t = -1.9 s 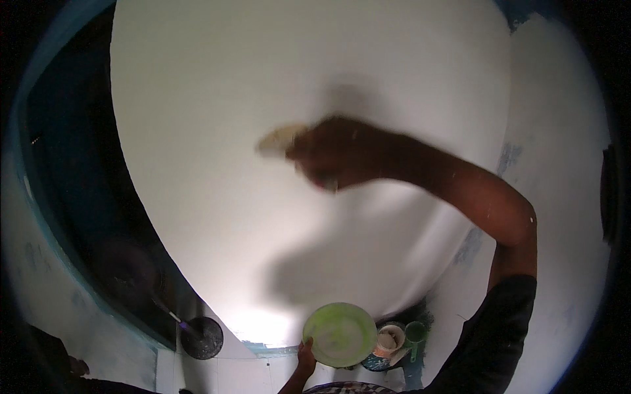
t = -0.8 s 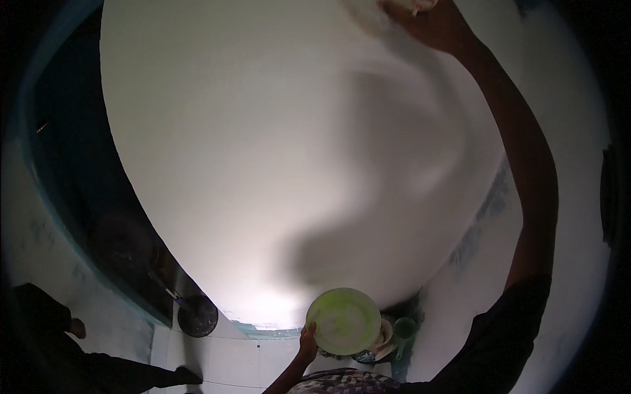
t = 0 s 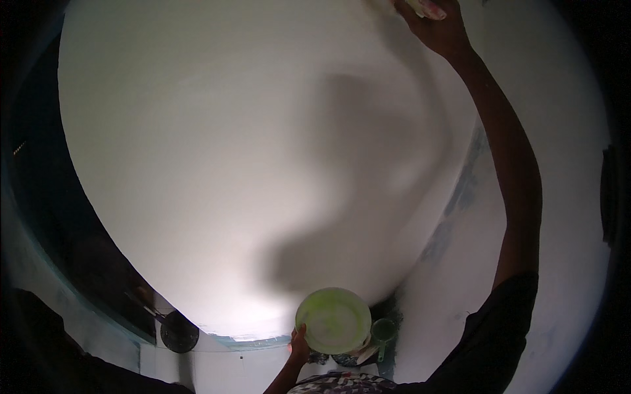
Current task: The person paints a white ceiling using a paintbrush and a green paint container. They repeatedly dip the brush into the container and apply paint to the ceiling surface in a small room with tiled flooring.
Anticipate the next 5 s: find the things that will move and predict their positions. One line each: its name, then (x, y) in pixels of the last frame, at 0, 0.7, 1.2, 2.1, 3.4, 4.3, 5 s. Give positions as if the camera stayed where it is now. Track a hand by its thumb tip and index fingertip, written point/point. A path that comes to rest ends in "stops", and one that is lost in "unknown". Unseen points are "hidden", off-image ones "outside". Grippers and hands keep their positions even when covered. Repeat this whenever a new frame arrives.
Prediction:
wide paintbrush: (412, 5) (433, 12) (356, 194) (366, 216) (437, 106) (429, 184) (451, 152)
light green paint container: (333, 320) (352, 308) (351, 308) (360, 313) (388, 301) (399, 291) (399, 293)
left hand: (301, 326)/(305, 322) (324, 318)/(326, 314) (327, 318)/(327, 315) (336, 324)/(335, 320) (362, 307)/(364, 304) (374, 292)/(376, 291) (373, 296)/(374, 294)
right hand: (395, 10)/outside (426, 14)/(426, 6) (376, 199)/(370, 191) (383, 224)/(380, 220) (437, 120)/(439, 109) (430, 200)/(435, 193) (445, 168)/(450, 162)

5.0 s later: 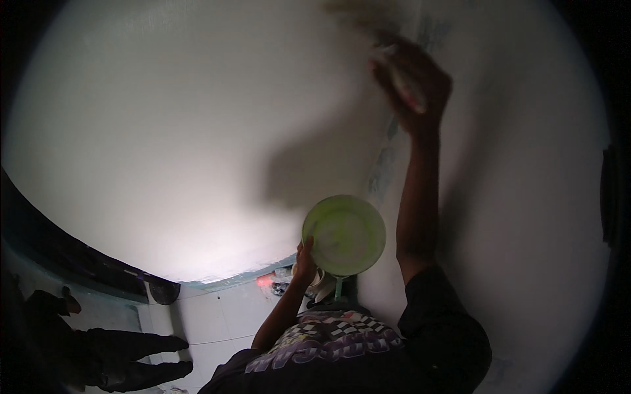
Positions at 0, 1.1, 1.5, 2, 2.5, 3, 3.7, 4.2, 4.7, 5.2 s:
wide paintbrush: (383, 44) (328, 187) (327, 132) (325, 155) (314, 199) (309, 152) (294, 200) (290, 215) (288, 225) (293, 201)
light green paint container: (343, 234) (332, 235) (327, 234) (319, 237) (306, 244) (305, 241) (296, 223) (291, 219) (288, 221) (291, 236)
left hand: (308, 238)/(313, 233) (302, 239)/(304, 235) (300, 240)/(304, 235) (293, 244)/(296, 242) (283, 250)/(286, 246) (279, 247)/(282, 244) (265, 231)/(270, 226) (261, 227)/(265, 222) (258, 229)/(265, 225) (255, 241)/(262, 235)
right hand: (372, 72)/(380, 61) (335, 189)/(338, 189) (328, 152)/(333, 151) (328, 162)/(334, 166) (315, 204)/(319, 202) (308, 162)/(312, 162) (288, 186)/(302, 190) (280, 207)/(295, 208) (283, 223)/(292, 218) (289, 197)/(298, 200)

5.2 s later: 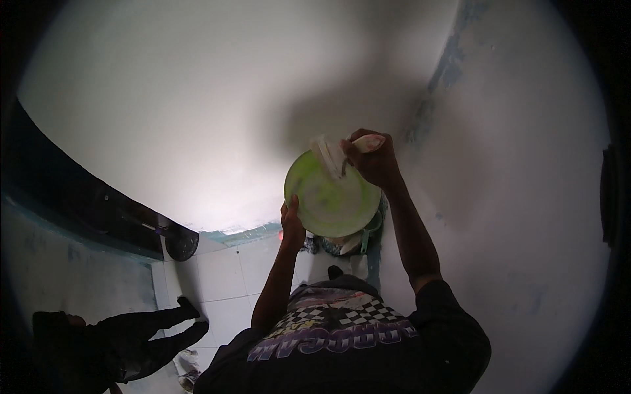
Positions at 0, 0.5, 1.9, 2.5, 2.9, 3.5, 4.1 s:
wide paintbrush: (343, 152) (348, 164) (339, 175) (345, 186) (384, 104) (414, 113) (380, 146)
light green paint container: (332, 192) (326, 200) (333, 245) (341, 253) (355, 252) (353, 259) (356, 254)
left hand: (292, 194)/(299, 188) (283, 207)/(289, 202) (306, 252)/(307, 248) (313, 259)/(315, 256) (327, 257)/(329, 254) (326, 265)/(328, 261) (329, 260)/(332, 256)
right hand: (340, 147)/(349, 151) (354, 159)/(358, 165) (343, 190)/(339, 179) (353, 193)/(347, 182) (387, 128)/(383, 117) (413, 131)/(411, 118) (389, 165)/(384, 154)

